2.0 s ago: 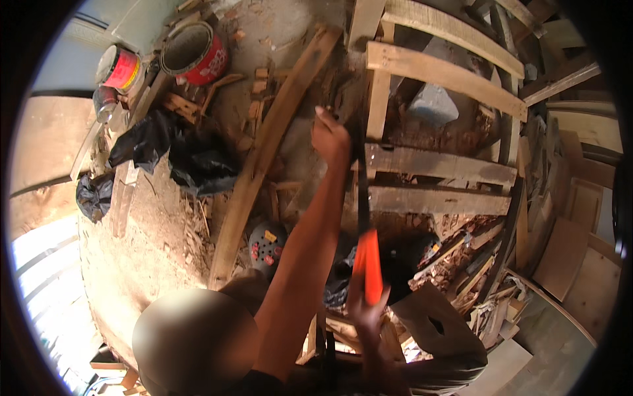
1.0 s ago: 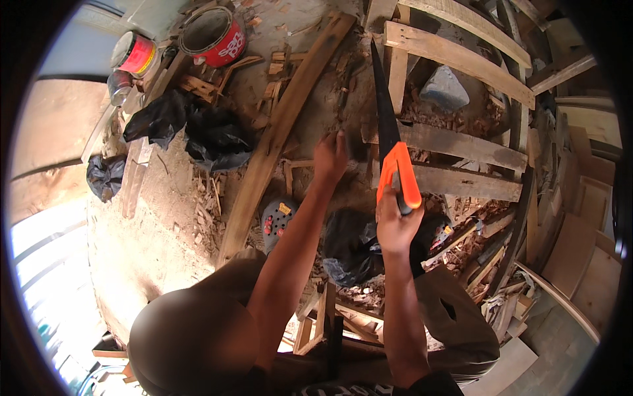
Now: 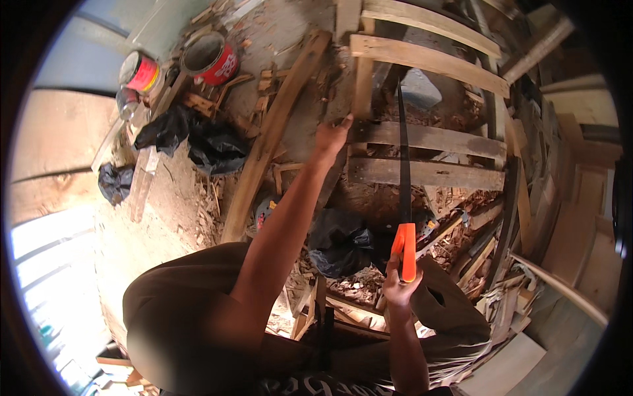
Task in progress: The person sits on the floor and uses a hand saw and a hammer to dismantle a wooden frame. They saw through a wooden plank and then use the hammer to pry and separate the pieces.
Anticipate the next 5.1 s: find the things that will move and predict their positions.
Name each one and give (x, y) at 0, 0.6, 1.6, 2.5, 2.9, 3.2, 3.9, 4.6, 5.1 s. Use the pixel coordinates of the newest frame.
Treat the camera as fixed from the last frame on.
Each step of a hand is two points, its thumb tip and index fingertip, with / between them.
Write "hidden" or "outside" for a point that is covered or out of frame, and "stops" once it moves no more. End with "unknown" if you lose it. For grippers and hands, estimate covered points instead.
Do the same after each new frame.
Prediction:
hand saw with orange handle: (405, 203) (400, 210) (346, 185) (334, 207) (333, 144) (336, 207) (336, 188) (341, 122) (335, 173)
left hand: (347, 115)/(342, 126) (320, 98)/(312, 106) (309, 85)/(318, 102) (312, 88)/(323, 103) (312, 88)/(322, 104) (311, 87)/(322, 101) (310, 88)/(322, 103) stops
right hand: (391, 257)/(393, 265) (382, 258)/(385, 259) (337, 242)/(337, 242) (316, 265)/(319, 268) (322, 207)/(322, 213) (326, 252)/(328, 239) (325, 239)/(330, 223) (330, 178)/(332, 177) (328, 216)/(337, 198)

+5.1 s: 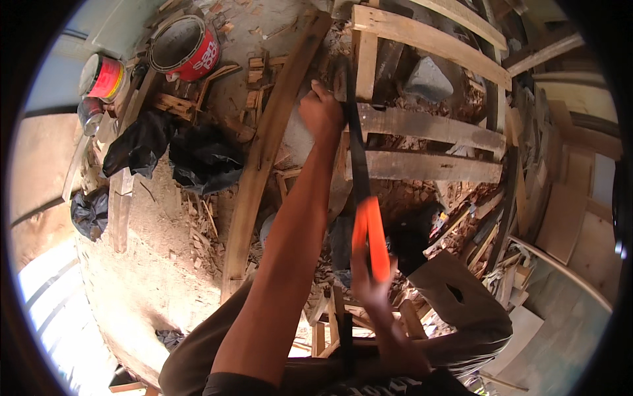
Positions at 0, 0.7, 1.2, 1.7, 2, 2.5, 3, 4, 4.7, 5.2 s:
hand saw with orange handle: (362, 186) (364, 106) (359, 158) (371, 207) (354, 157) (362, 219) (359, 173) (359, 142) (368, 98) (359, 154)
left hand: (316, 81)/(325, 100) (318, 80)/(329, 96) (314, 79)/(325, 97) (312, 80)/(322, 98) (311, 78)/(326, 95) (296, 90)/(299, 107) (345, 121)/(273, 112) (300, 192)/(266, 162) (301, 187)/(270, 157) (294, 207)/(272, 177)
right hand: (359, 237)/(366, 215) (355, 178)/(353, 184) (357, 214)/(355, 200) (364, 248)/(368, 229) (352, 215)/(354, 216) (357, 262)/(361, 246) (355, 226)/(357, 235) (347, 207)/(348, 218) (348, 146)/(349, 157) (343, 217)/(347, 230)

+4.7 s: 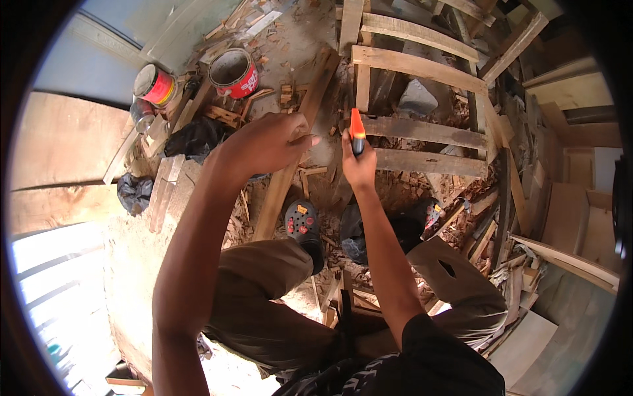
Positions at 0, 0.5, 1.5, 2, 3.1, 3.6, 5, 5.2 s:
hand saw with orange handle: (354, 109) (351, 147) (356, 212) (353, 136) (359, 196) (361, 192) (353, 119) (347, 122)
left hand: (308, 144)/(293, 134) (305, 151)/(294, 143) (299, 142)/(284, 135) (314, 125)/(292, 124) (292, 120)/(273, 124) (298, 112)/(277, 116) (330, 100)/(328, 111) (324, 102)/(333, 111)
right hand: (343, 140)/(345, 150) (342, 190)/(346, 202) (347, 234)/(351, 237) (350, 177)/(355, 184) (354, 236)/(357, 228) (358, 217)/(359, 214) (354, 144)/(355, 157) (343, 157)/(349, 166)

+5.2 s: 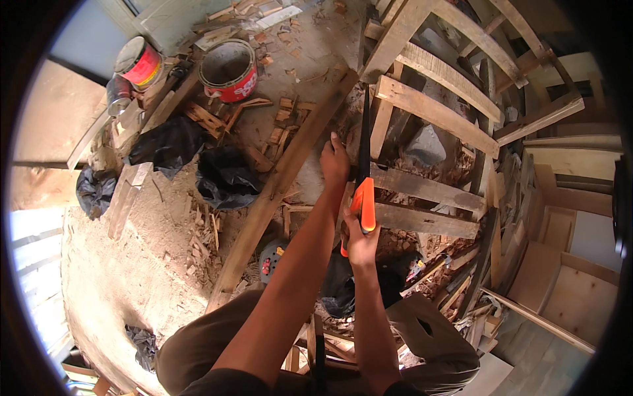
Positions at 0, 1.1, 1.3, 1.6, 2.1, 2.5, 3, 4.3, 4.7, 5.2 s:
hand saw with orange handle: (364, 170) (359, 195) (351, 274) (351, 219) (371, 174) (349, 245) (355, 252) (376, 271) (384, 252) (372, 191)
left hand: (338, 133)/(342, 143) (325, 131)/(336, 143) (332, 132)/(342, 146) (326, 129)/(335, 141) (328, 129)/(337, 144) (330, 128)/(339, 148) (329, 130)/(341, 146) (328, 134)/(342, 145) (324, 141)/(336, 145) (329, 138)/(341, 144)
right hand: (349, 210)/(353, 222) (335, 259)/(338, 248) (340, 300)/(340, 286) (332, 276)/(331, 272) (345, 220)/(349, 220) (330, 291)/(337, 288) (338, 288)/(341, 282) (363, 314)/(365, 305) (381, 292)/(384, 290) (379, 245)/(381, 245)

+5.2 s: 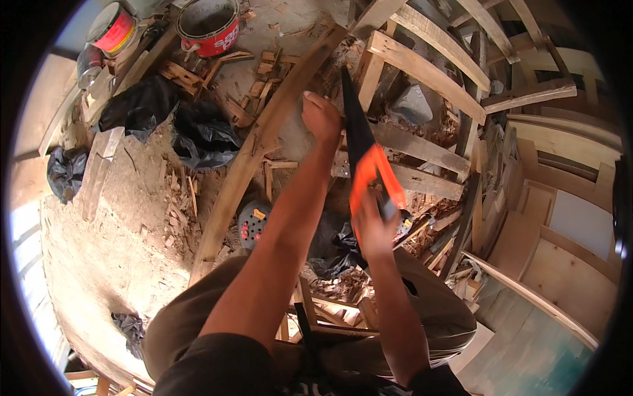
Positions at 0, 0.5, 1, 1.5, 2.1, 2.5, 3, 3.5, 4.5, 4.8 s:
hand saw with orange handle: (362, 144) (363, 129) (358, 198) (358, 170) (463, 262) (445, 237) (435, 241) stops
left hand: (314, 90)/(325, 97) (311, 89)/(322, 98) (307, 90)/(320, 98) (309, 85)/(320, 95) (316, 111)/(307, 108) (349, 134)/(328, 127) (395, 231)/(381, 204) (352, 202)/(333, 174) (458, 232)/(444, 201) (396, 159)/(358, 133)
right hand: (372, 201)/(373, 201) (348, 191)/(353, 193) (348, 227)/(361, 210) (347, 226)/(348, 228) (432, 274)/(429, 276) (408, 242)/(415, 240) (387, 243)/(390, 239) (312, 262)/(318, 243) (413, 249)/(419, 244) (400, 249)/(411, 242)

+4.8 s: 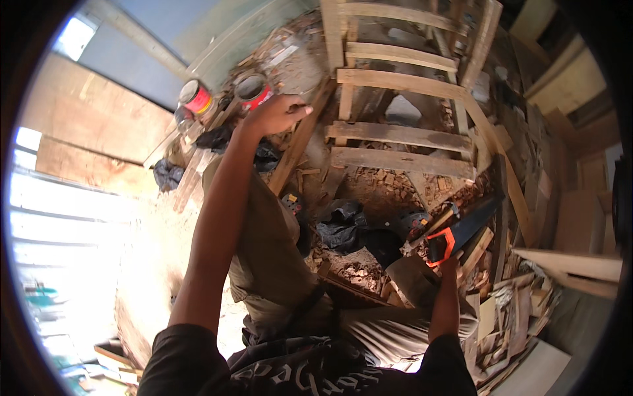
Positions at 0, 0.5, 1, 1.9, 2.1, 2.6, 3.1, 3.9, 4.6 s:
long metal blade with wooden handle: hidden hidden (374, 144) (364, 127) (363, 121) (372, 129) (375, 122) (353, 137) (365, 138)
left hand: (322, 105)/(313, 105) (353, 70)/(346, 70) (296, 60)/(290, 67) (272, 59)/(272, 63) (275, 58)/(275, 62) (255, 50)/(256, 55) (257, 52)/(258, 54) (263, 52)/(265, 57) (250, 53)/(252, 58)
right hand: (457, 261)/(469, 254) (499, 258)/(492, 260) (399, 178)/(401, 182) (385, 137)/(395, 130) (374, 126)/(392, 130) (387, 141)/(400, 142) (386, 140)/(402, 145) (370, 153)/(378, 147) (390, 147)/(396, 137)

